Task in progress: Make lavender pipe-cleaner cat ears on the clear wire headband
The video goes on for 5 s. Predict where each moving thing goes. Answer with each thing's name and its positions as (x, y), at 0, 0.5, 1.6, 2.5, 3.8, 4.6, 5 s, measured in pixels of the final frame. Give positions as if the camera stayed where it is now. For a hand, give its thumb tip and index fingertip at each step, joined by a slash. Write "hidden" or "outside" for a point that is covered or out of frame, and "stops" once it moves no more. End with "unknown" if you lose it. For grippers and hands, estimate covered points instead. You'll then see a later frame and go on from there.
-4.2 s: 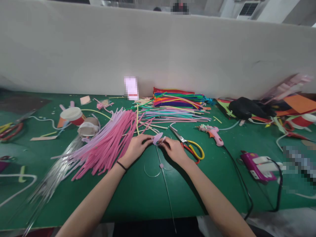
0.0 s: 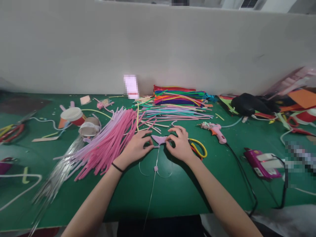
wire headband with lavender pipe-cleaner ear: (159, 140) (158, 142) (159, 142) (157, 142) (169, 137) (159, 146) (158, 151)
left hand: (154, 146)/(153, 146) (155, 149)/(157, 149) (156, 146)/(158, 146) (154, 146)/(159, 139) (159, 143)/(161, 142) (157, 143)/(157, 145) (158, 146)/(155, 151)
right hand: (168, 142)/(167, 143) (164, 143)/(161, 142) (161, 147)/(160, 147) (158, 147)/(160, 140) (166, 138)/(164, 135) (160, 142)/(154, 144) (157, 145)/(159, 154)

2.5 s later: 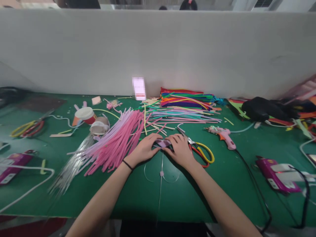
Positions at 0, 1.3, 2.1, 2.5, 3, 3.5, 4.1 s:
wire headband with lavender pipe-cleaner ear: (162, 144) (175, 139) (165, 147) (164, 153) (164, 157) stops
left hand: (160, 148)/(165, 140) (166, 145)/(166, 143) (163, 145)/(163, 147) (164, 148)/(161, 153) (164, 152)/(161, 156) (165, 148)/(163, 153) (164, 150)/(162, 155)
right hand: (164, 149)/(166, 142) (172, 140)/(170, 137) (166, 143)/(160, 146) (163, 146)/(165, 156) (167, 143)/(165, 143) (167, 143)/(168, 143) (166, 143)/(168, 146)

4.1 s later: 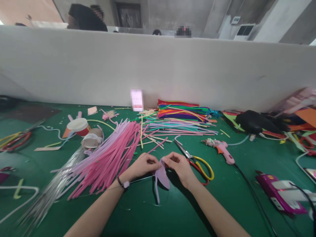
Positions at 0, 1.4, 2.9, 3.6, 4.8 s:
wire headband with lavender pipe-cleaner ear: (161, 174) (160, 165) (169, 153) (153, 168) (155, 166)
left hand: (161, 166)/(159, 171) (159, 157)/(157, 157) (160, 155)/(162, 151) (159, 154)/(158, 153) (161, 160)/(161, 161)
right hand: (164, 159)/(165, 161) (166, 154)/(161, 162) (171, 152)/(170, 150) (160, 163)/(158, 163) (159, 165)/(163, 161)

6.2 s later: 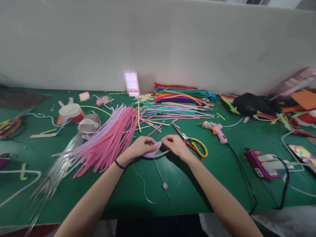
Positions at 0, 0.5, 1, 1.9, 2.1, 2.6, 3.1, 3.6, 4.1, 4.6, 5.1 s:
wire headband with lavender pipe-cleaner ear: (154, 151) (153, 152) (152, 152) (152, 149) (152, 149) (152, 152) (152, 153) (153, 156) (154, 156) (154, 154) (152, 157)
right hand: (162, 141)/(161, 144) (160, 142)/(160, 145) (159, 145)/(159, 146) (157, 147)/(159, 146) (157, 149)/(159, 146) (157, 149)/(162, 140) (158, 147)/(163, 139) (160, 146)/(161, 142) (168, 136)/(164, 141) (166, 150)/(163, 149) (162, 147)/(161, 146)

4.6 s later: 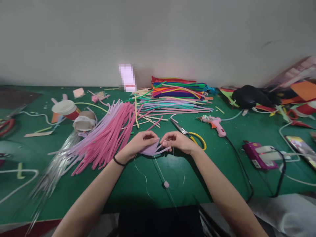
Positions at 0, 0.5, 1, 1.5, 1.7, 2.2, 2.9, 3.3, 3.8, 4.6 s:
wire headband with lavender pipe-cleaner ear: (152, 149) (150, 153) (146, 150) (145, 148) (143, 146) (143, 143) (143, 143) (142, 147) (142, 146) (144, 144)
left hand: (160, 140)/(158, 141) (160, 144)/(157, 145) (156, 140)/(153, 142) (153, 137)/(152, 139) (151, 135)/(149, 137) (151, 132)/(150, 137) (152, 133)/(150, 137) (151, 138)/(151, 141) (151, 136)/(151, 137) (152, 135)/(152, 137)
right hand: (163, 145)/(161, 144) (160, 142)/(159, 141) (154, 138)/(154, 137) (154, 135)/(153, 131) (151, 134)/(150, 131) (149, 130)/(147, 127) (146, 128)/(150, 132) (150, 134)/(152, 135) stops

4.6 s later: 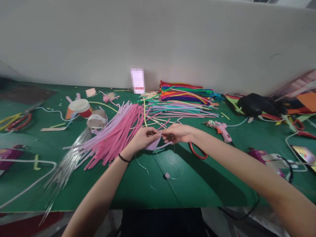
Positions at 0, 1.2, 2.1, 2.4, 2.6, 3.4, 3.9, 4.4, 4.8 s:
left hand: (162, 136)/(161, 137) (162, 135)/(160, 135) (163, 137)/(159, 139) (162, 136)/(159, 137) (162, 137)/(160, 137) (162, 141)/(161, 142) (164, 140)/(162, 141) (165, 141)/(163, 145) (167, 146)/(166, 134)
right hand: (158, 133)/(162, 136) (159, 134)/(164, 137) (159, 135)/(161, 138) (160, 139)/(161, 137) (162, 138)/(162, 138) (161, 138)/(162, 139) (161, 138)/(163, 137) (164, 138)/(165, 140) (167, 134)/(167, 135)

